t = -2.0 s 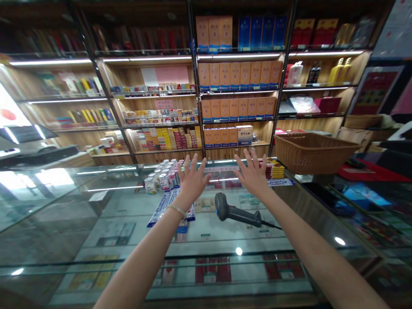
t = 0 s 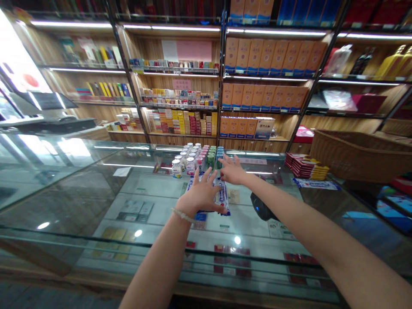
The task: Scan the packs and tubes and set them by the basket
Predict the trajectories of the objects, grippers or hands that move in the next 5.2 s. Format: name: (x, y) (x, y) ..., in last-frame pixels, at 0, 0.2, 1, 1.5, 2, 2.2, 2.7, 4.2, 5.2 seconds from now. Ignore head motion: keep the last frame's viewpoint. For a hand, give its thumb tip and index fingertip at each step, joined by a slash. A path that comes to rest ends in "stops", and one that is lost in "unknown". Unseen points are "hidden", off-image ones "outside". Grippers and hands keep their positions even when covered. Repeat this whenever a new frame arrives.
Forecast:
long blue and white candy pack: (225, 197) (227, 194) (242, 176) (259, 162) (263, 164) (265, 166) (265, 169) (268, 169) (261, 164)
left hand: (225, 211)/(222, 191) (225, 212)/(224, 186) (234, 186)/(231, 185) (239, 163)/(235, 161) unknown
right hand: (222, 179)/(222, 178) (227, 170)/(227, 173) (252, 163)/(250, 167) (272, 163)/(270, 165) (277, 166)/(274, 167) (277, 168)/(277, 165) (271, 172)/(271, 165) (272, 172)/(271, 166) (264, 219)/(267, 196)

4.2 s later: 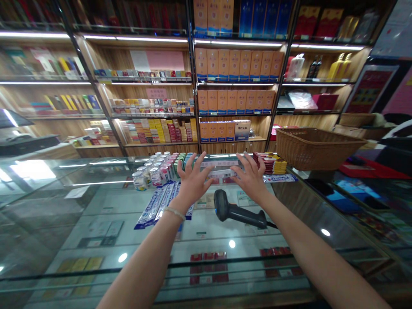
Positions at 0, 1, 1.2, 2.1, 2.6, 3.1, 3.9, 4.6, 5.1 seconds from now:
black handheld barcode scanner: (235, 212) (235, 212) (233, 210) (237, 189) (235, 190) (232, 194) (235, 204) stops
long blue and white candy pack: (222, 174) (218, 170) (217, 170) (213, 169) (213, 169) (213, 167) (215, 168) (221, 172) (220, 173)
left hand: (213, 178)/(214, 170) (206, 177)/(208, 171) (205, 177)/(207, 170) (204, 175)/(203, 168) (202, 175)/(202, 169) (203, 174)/(203, 167) (205, 174)/(205, 168) (212, 177)/(212, 174) (211, 176)/(212, 169)
right hand: (233, 175)/(231, 170) (228, 224)/(231, 200) (231, 219)/(232, 206) (236, 200)/(235, 187) (237, 202)/(235, 190) (234, 202)/(234, 193) (227, 174)/(227, 155) (231, 173)/(229, 173) (231, 173)/(230, 173)

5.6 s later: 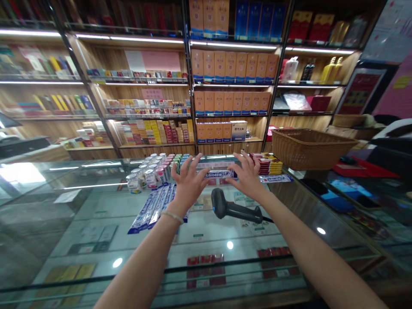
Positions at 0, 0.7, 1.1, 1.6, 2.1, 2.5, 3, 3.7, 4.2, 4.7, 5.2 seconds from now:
long blue and white candy pack: (219, 173) (231, 167) (261, 164) (291, 164) (285, 168) (282, 170) (281, 170) (280, 170) (280, 170) (274, 172) (274, 172)
left hand: (209, 178)/(208, 172) (218, 175)/(219, 168) (245, 171)/(246, 166) (274, 168)/(274, 165) (270, 173)/(270, 169) (267, 175)/(269, 172) (266, 176)/(269, 174) (267, 177)/(267, 173) (267, 176)/(269, 167) (267, 177)/(271, 163) (267, 177)/(272, 163)
right hand: (227, 177)/(229, 171) (240, 169)/(239, 163) (266, 165)/(266, 158) (295, 166)/(293, 160) (289, 171)/(286, 166) (285, 173)/(284, 169) (284, 175)/(283, 170) (285, 176)/(282, 171) (284, 176)/(281, 167) (281, 175)/(279, 163) (279, 176)/(278, 162)

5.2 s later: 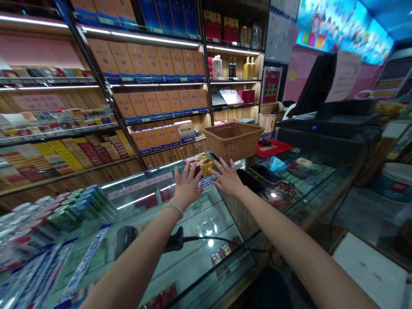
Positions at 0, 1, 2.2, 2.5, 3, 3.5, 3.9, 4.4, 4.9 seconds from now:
left hand: (200, 189)/(202, 173) (199, 190)/(199, 172) (190, 189)/(189, 172) (186, 189)/(184, 172) (179, 190)/(177, 174) (149, 197)/(144, 178) (105, 219)/(98, 197) (70, 258)/(63, 236) (75, 288)/(67, 275)
right hand: (212, 182)/(209, 169) (212, 183)/(208, 169) (205, 182)/(201, 167) (200, 184)/(196, 168) unknown

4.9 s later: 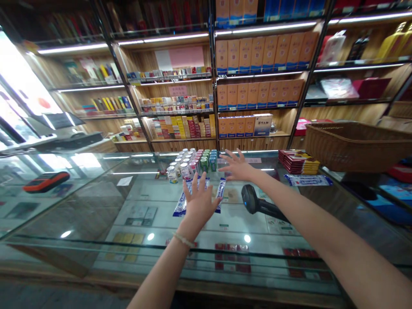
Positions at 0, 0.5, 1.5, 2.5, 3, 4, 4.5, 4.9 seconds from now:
long blue and white candy pack: (220, 194) (220, 194) (221, 190) (225, 168) (226, 171) stops
left hand: (219, 196)/(213, 188) (221, 203)/(214, 198) (218, 200)/(214, 200) (210, 171)/(208, 171) (211, 173)/(208, 175) (214, 172)/(213, 177) (219, 178)/(219, 171) (217, 177)/(219, 174)
right hand: (226, 180)/(219, 171) (225, 185)/(217, 180) (230, 179)/(228, 178) (240, 168)/(240, 169) (239, 170)/(239, 167) (237, 170)/(235, 170) (237, 171)/(236, 171) (237, 171)/(236, 173)

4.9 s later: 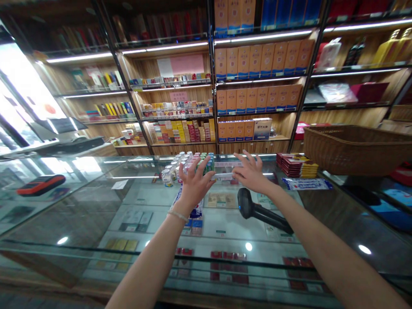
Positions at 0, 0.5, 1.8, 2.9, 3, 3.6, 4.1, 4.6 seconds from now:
black handheld barcode scanner: (258, 210) (258, 210) (245, 183) (247, 197) (246, 200) (247, 203) (252, 206) (252, 206)
long blue and white candy pack: (223, 176) (226, 171) (216, 168) (221, 167) (222, 167) (232, 167) (273, 167) (307, 171)
left hand: (213, 180)/(214, 178) (210, 177)/(209, 175) (202, 174)/(200, 171) (207, 172)/(206, 171) (208, 172)/(207, 171) (218, 171)/(218, 171) (252, 167)/(253, 165) (287, 170)/(287, 167)
right hand: (233, 174)/(233, 177) (243, 189)/(245, 168) (242, 197)/(241, 185) (246, 209)/(250, 194) (245, 212)/(251, 197) (243, 215)/(251, 192) (289, 178)/(294, 163) (322, 178)/(327, 167)

